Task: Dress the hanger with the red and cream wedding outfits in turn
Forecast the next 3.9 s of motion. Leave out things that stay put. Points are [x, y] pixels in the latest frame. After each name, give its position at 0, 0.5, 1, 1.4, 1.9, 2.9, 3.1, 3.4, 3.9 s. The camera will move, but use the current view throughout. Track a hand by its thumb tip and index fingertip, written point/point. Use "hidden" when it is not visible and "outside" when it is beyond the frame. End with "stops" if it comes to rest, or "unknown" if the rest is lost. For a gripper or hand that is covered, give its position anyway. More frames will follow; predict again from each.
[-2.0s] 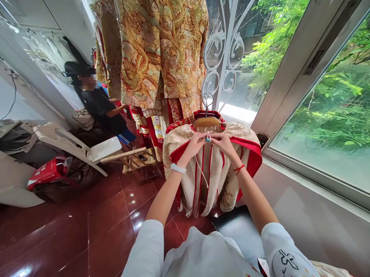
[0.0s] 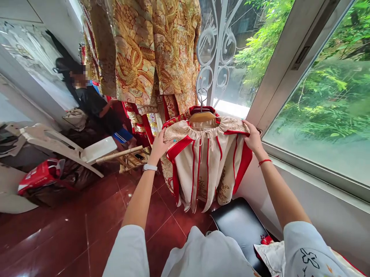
cream skirt with red trim: [206, 160] [206, 157] [204, 156] [203, 155] [203, 154] [196, 157] [196, 154] [197, 153] [197, 157]
left hand: [171, 139]/[166, 127] [169, 137]/[166, 130] [161, 141]/[165, 130] [169, 147]/[157, 133] [169, 150]/[167, 135] [222, 124]/[226, 121] [219, 124]/[226, 116] [161, 136]/[154, 131] [175, 156]/[159, 152]
right hand: [242, 133]/[242, 119] [242, 136]/[242, 119] [244, 133]/[241, 117] [243, 142]/[246, 124] [237, 148]/[245, 140] [229, 151]/[232, 150] [229, 144]/[233, 141] [225, 119]/[223, 125] [225, 121]/[224, 127]

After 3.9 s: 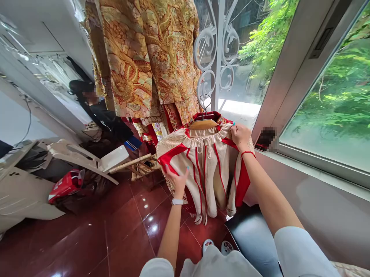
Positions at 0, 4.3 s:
gold-embroidered cream jacket: [350, 272] [189, 223]
left hand: [182, 167]/[165, 163] [153, 239]/[154, 245]
right hand: [234, 126]/[233, 133] [232, 195]/[224, 187]

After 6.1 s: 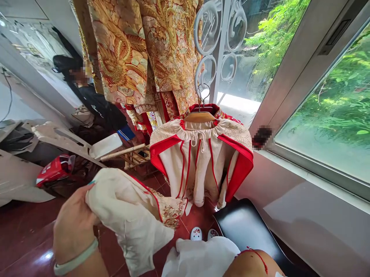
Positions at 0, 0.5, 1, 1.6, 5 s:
cream skirt with red trim: [201, 160] [202, 159] [203, 164] [208, 165] hidden
gold-embroidered cream jacket: hidden [125, 166] [143, 158] [162, 150] hidden

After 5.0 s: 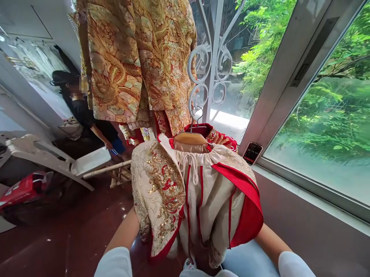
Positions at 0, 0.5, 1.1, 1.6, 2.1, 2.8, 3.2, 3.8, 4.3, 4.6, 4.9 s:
cream skirt with red trim: hidden hidden [199, 196] [199, 196] [199, 196] [195, 202] [199, 200] [199, 209] [198, 201] [196, 199] [194, 197]
gold-embroidered cream jacket: hidden hidden [161, 172] [165, 177] [189, 143] [187, 143] [187, 144] [187, 148] [191, 148] [189, 151] [192, 149]

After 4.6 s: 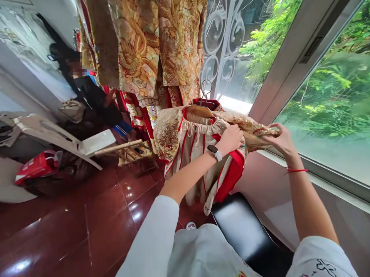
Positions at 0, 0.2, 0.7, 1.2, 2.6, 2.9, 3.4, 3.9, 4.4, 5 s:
cream skirt with red trim: [203, 163] [202, 162] [200, 159] [197, 155] [202, 153] stops
gold-embroidered cream jacket: [197, 127] [198, 126] [197, 127] [201, 131] [199, 118] [200, 132] [200, 134] [202, 137] [201, 138] [199, 141]
left hand: [243, 144]/[240, 136] [243, 144]/[241, 136] [242, 142]/[240, 135] [242, 137]/[245, 129] [171, 120]/[171, 123] [157, 122]/[157, 124] [161, 133]/[162, 135] unknown
right hand: [261, 137]/[267, 129] [264, 148]/[271, 140] [276, 152]/[273, 149] [232, 176]/[230, 185] [243, 123]/[240, 121] [248, 133]/[246, 130] [244, 136]/[242, 139] [245, 157]/[243, 156] [235, 165]/[244, 161] [224, 171]/[224, 176]

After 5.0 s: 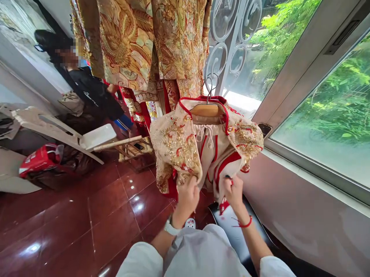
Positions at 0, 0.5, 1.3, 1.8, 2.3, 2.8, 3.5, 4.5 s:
cream skirt with red trim: [213, 158] [213, 158] [223, 162] [220, 162] [212, 164] [206, 166] stops
gold-embroidered cream jacket: [199, 142] [197, 144] [200, 134] [201, 132] [191, 137] stops
left hand: [190, 183]/[195, 180] [194, 179]/[196, 175] [246, 141]/[253, 136] [252, 131]/[258, 128] unknown
right hand: [227, 178]/[225, 182] [237, 169]/[239, 167] [280, 129]/[272, 122] [293, 127]/[280, 120] [241, 162]/[242, 151] [238, 161]/[235, 151] [219, 161]/[228, 153] [241, 139]/[237, 138]

